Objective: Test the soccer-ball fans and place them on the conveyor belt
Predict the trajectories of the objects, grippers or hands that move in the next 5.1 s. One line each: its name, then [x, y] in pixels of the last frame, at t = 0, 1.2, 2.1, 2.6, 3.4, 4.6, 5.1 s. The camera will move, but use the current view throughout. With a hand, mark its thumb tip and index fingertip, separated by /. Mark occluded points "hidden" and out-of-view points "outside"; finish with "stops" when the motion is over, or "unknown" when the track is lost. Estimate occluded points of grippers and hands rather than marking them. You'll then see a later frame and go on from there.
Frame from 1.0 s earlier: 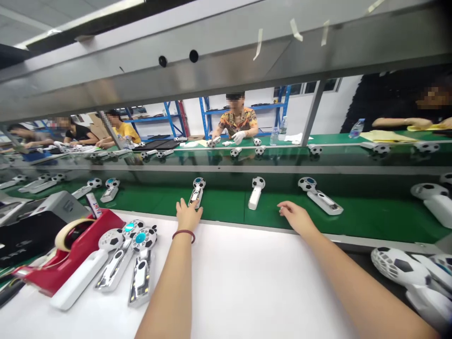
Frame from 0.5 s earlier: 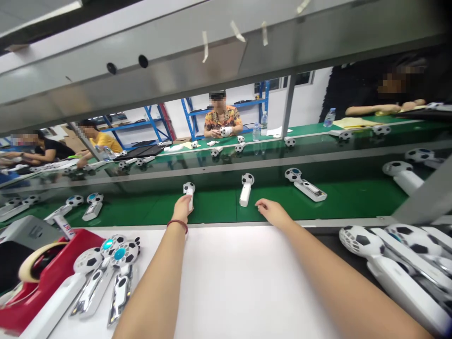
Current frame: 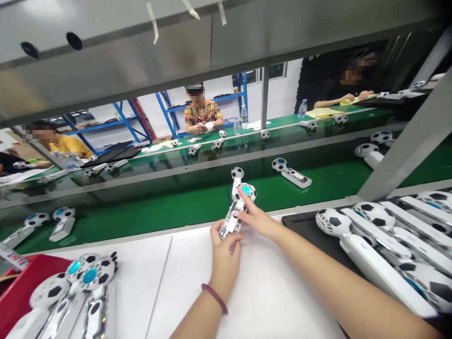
white soccer-ball handheld fan with blue center: [237, 211] [234, 226] [234, 229] [234, 230] [240, 230] [242, 234] hidden
left hand: [234, 243]/[245, 243] [240, 235]/[229, 216] [241, 237]/[230, 218] [241, 237]/[232, 219] [246, 246]/[233, 220] [246, 252]/[240, 221] [231, 231]/[238, 230]
right hand: [234, 214]/[238, 190] [232, 217]/[224, 205] [232, 221]/[222, 208] [233, 223]/[222, 210] [232, 214]/[240, 187] [230, 231]/[223, 227] unknown

